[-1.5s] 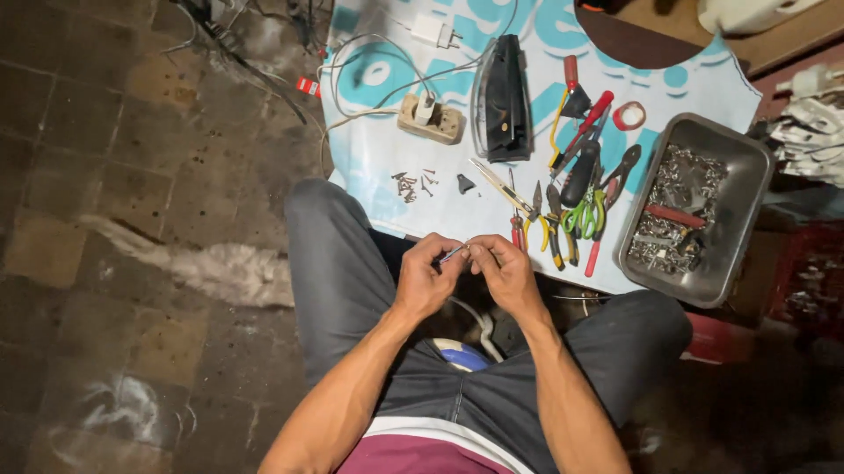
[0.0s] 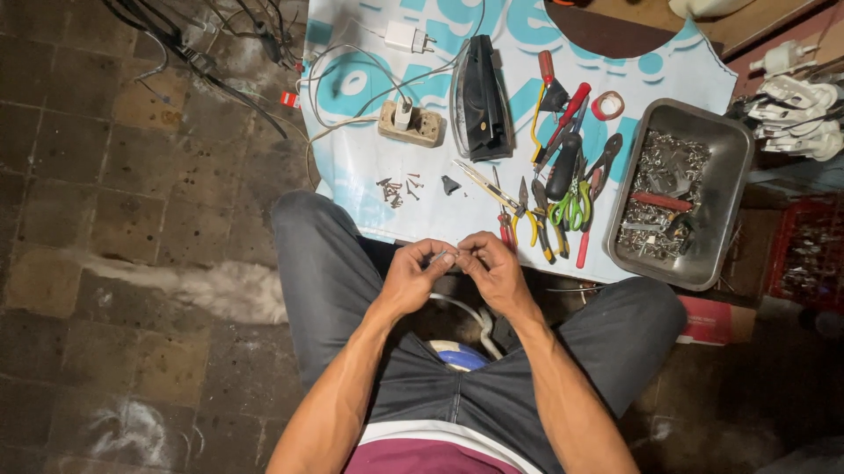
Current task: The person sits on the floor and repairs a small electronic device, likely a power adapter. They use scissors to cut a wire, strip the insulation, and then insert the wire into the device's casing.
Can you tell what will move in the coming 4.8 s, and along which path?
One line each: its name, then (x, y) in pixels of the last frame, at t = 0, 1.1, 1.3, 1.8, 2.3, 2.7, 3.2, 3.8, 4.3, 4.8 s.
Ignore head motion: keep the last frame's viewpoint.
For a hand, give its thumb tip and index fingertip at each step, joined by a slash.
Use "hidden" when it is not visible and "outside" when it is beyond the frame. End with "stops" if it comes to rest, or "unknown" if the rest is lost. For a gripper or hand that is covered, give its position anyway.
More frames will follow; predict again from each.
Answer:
black power cord: (448, 257) (463, 250) (482, 245) (494, 247) (504, 236) (508, 238) (509, 234) (502, 225) (512, 237) (511, 233)
left hand: (455, 255)/(459, 255) (473, 252)/(481, 249) (490, 246)/(496, 244) (497, 245)/(493, 254) (502, 226)/(499, 244) (508, 230)/(504, 244) (508, 228)/(505, 240) (510, 220)/(511, 208) (532, 217)/(543, 203) (507, 121)/(512, 121)
right hand: (459, 257)/(461, 248) (480, 248)/(482, 244) (497, 239)/(497, 239) (497, 254)/(508, 248) (514, 239)/(510, 237) (521, 236)/(514, 236) (515, 231)/(513, 226) (514, 211)/(505, 215) (535, 195)/(524, 193) (561, 208)/(555, 211)

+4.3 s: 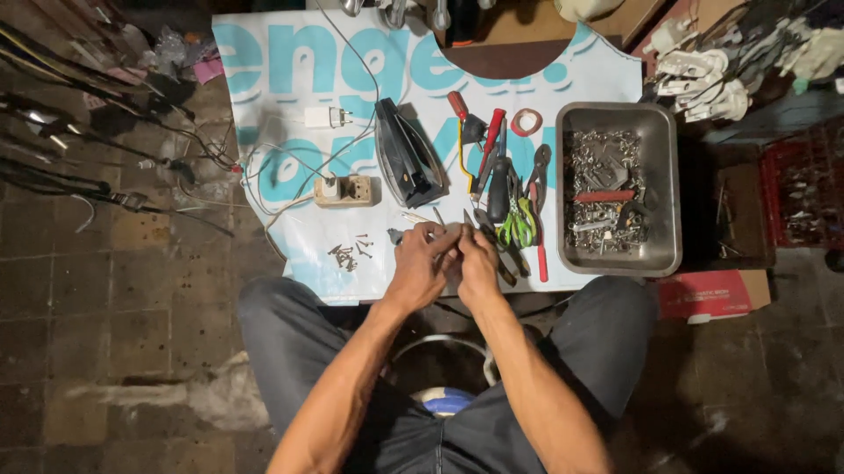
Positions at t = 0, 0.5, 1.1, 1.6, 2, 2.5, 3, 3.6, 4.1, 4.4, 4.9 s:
black clothes iron: (409, 155) (411, 145) (467, 143) (446, 238) (445, 259) (452, 268) (450, 271) (443, 275) (443, 280) (436, 272) (427, 226)
black power cord: (448, 274) (446, 270) (465, 270) (452, 299) (447, 309) (448, 315) (448, 305) (445, 312) (450, 317) (439, 301) (438, 276)
left hand: (454, 252)/(463, 236) (414, 170)/(421, 167) (442, 173)/(431, 146) (443, 279)/(416, 268) (445, 303)/(416, 293) (466, 334)/(410, 272) (434, 312)/(413, 271) (437, 318)/(414, 276) (441, 329)/(418, 287) (427, 320)/(405, 277) (402, 268)/(397, 234)
right hand: (463, 227)/(454, 228) (486, 234)/(481, 239) (509, 229)/(505, 231) (486, 263)/(481, 262) (458, 279)/(453, 282) (465, 286)/(459, 287) (462, 284)/(457, 285) (440, 300)/(448, 297) (461, 303)/(459, 301) (462, 282)/(460, 281) (478, 246)/(475, 244)

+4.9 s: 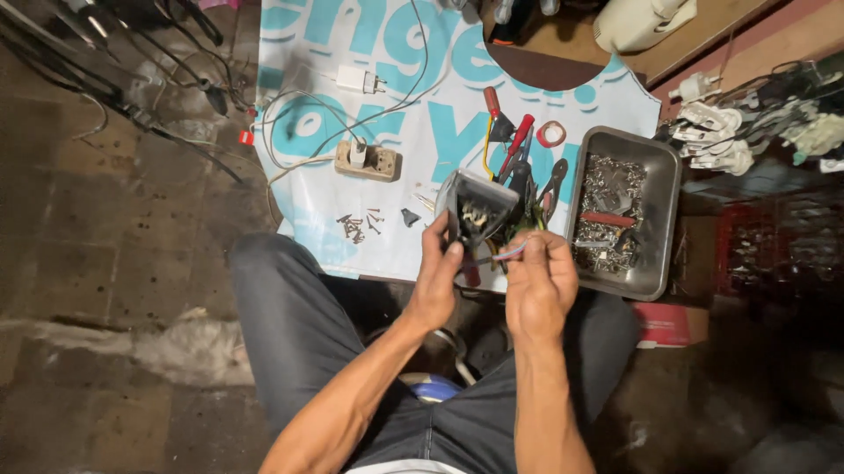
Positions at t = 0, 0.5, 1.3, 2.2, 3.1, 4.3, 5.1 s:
black clothes iron: (476, 211) (490, 131) (461, 145) stops
black power cord: (488, 261) (512, 249) (494, 256) (463, 251) (443, 270) (453, 283) (462, 305)
small black cord sleeve: (409, 217) (409, 217) (409, 217) (409, 217) hidden (436, 259) (450, 272)
left hand: (454, 246)/(446, 213) (502, 160)/(500, 126) (497, 174)/(492, 159) (476, 258)/(470, 239) (400, 228)/(420, 218) (453, 277)/(446, 252) (447, 276)/(444, 247)
right hand: (536, 239)/(532, 236) (581, 230)/(574, 229) (543, 233)/(537, 230) (471, 242)/(481, 241) (458, 249)/(456, 250) (451, 265)/(450, 261) (453, 284)/(463, 254)

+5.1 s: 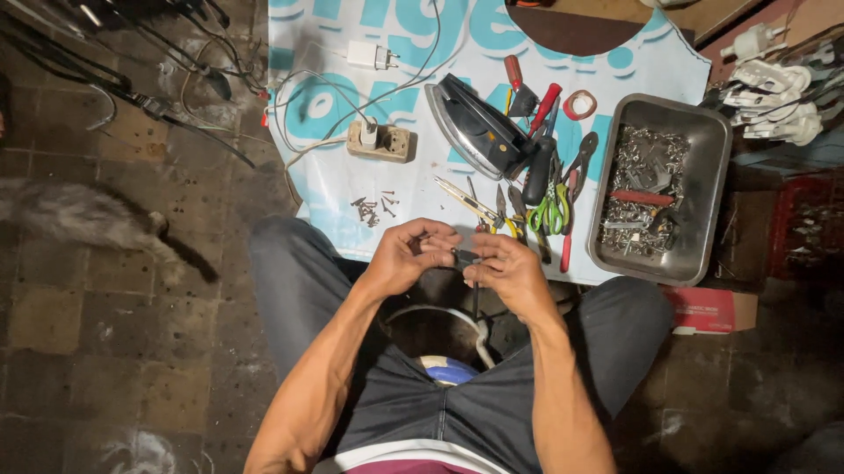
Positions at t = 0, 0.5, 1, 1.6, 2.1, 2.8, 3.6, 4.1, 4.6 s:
black power cord: (475, 292) (468, 291) (464, 290) (461, 286) (460, 282) (466, 283) (465, 293) (452, 268) (461, 260)
small black cord sleeve: (464, 257) (460, 254) (467, 252) (468, 249) (455, 243) (436, 232) (452, 253) (461, 236) (471, 244)
left hand: (456, 262)/(454, 232) (452, 250)/(448, 243) (453, 241)/(452, 244) (458, 250)/(458, 248) (453, 236)/(453, 237) (446, 243)/(438, 216) (450, 248)/(454, 226) (453, 226)/(448, 207) (475, 231)/(476, 232)
right hand: (464, 270)/(476, 239) (462, 263)/(466, 241) (458, 267)/(464, 241) (458, 265)/(472, 233) (454, 266)/(469, 252) (463, 252)/(466, 245) (457, 267)/(472, 244) (464, 247)/(469, 227) (464, 253)/(472, 233)

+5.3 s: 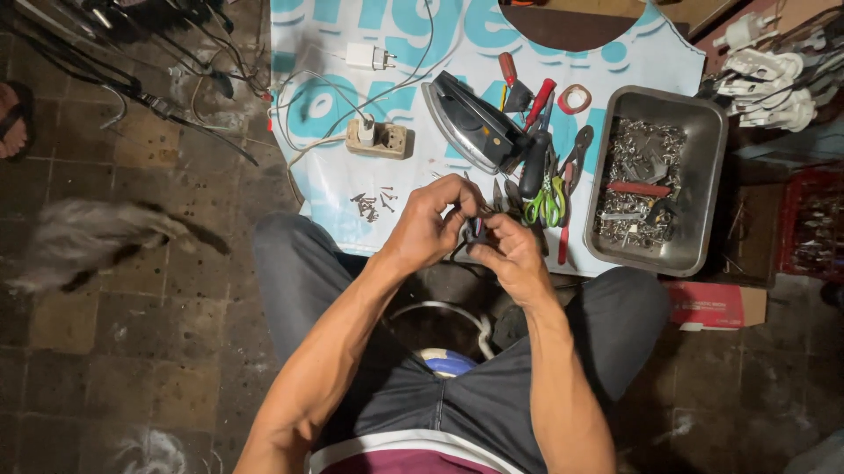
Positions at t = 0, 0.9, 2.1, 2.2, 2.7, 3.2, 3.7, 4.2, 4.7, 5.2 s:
black power cord: (464, 242) (471, 210) (450, 257) (451, 258) (471, 246) (470, 254) (469, 251) (479, 250) (475, 259) (478, 260)
left hand: (475, 204)/(473, 214) (464, 193)/(460, 171) (477, 238)/(470, 211) (476, 237)/(469, 209) (477, 236)/(465, 207) (477, 231)/(483, 225) (470, 259)/(464, 220) (480, 249)/(483, 245) (470, 254)/(479, 251) (476, 264)/(478, 259)
right hand: (466, 248)/(479, 224) (463, 222)/(464, 212) (478, 224)/(477, 212) (479, 223)/(479, 213) (484, 224)/(483, 219) (484, 222)/(483, 221) (471, 231)/(472, 231) (486, 239)/(488, 236) (479, 247)/(478, 244) (486, 247)/(485, 245)

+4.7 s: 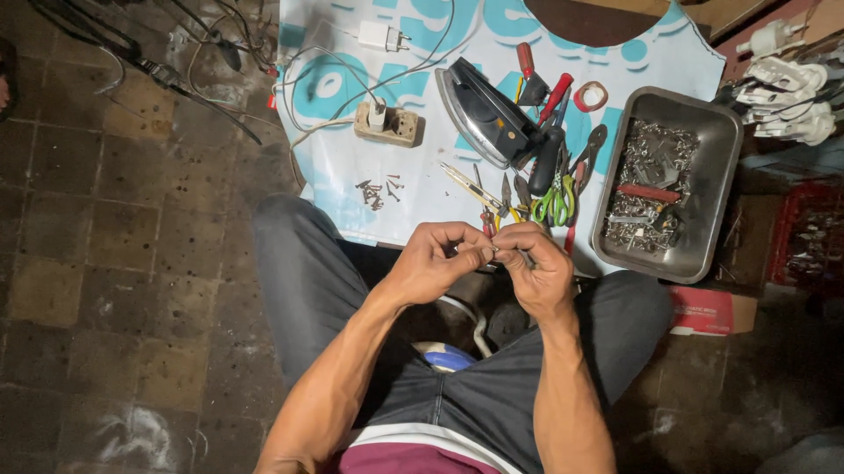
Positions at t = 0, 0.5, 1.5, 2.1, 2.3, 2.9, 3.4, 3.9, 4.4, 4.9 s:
black power cord: (491, 258) (494, 260) (494, 270) (464, 263) (467, 267) (459, 266) (480, 261) (479, 262) (484, 264) (484, 255)
left hand: (486, 253)/(495, 250) (492, 263)/(495, 258) (495, 275)/(495, 271) (487, 265)/(482, 269) (491, 267)/(481, 272) (488, 266)/(482, 274) (476, 257)/(482, 257) (482, 258)/(481, 262) (489, 258)/(488, 260) (482, 251)/(485, 255)
right hand: (497, 246)/(495, 242) (504, 246)/(502, 244) (498, 260)/(494, 260) (502, 252)/(499, 262) (506, 245)/(502, 271) (487, 234)/(491, 278) (485, 250)/(478, 250) (495, 247)/(490, 255) (500, 242)/(493, 269) (489, 249)/(491, 241)

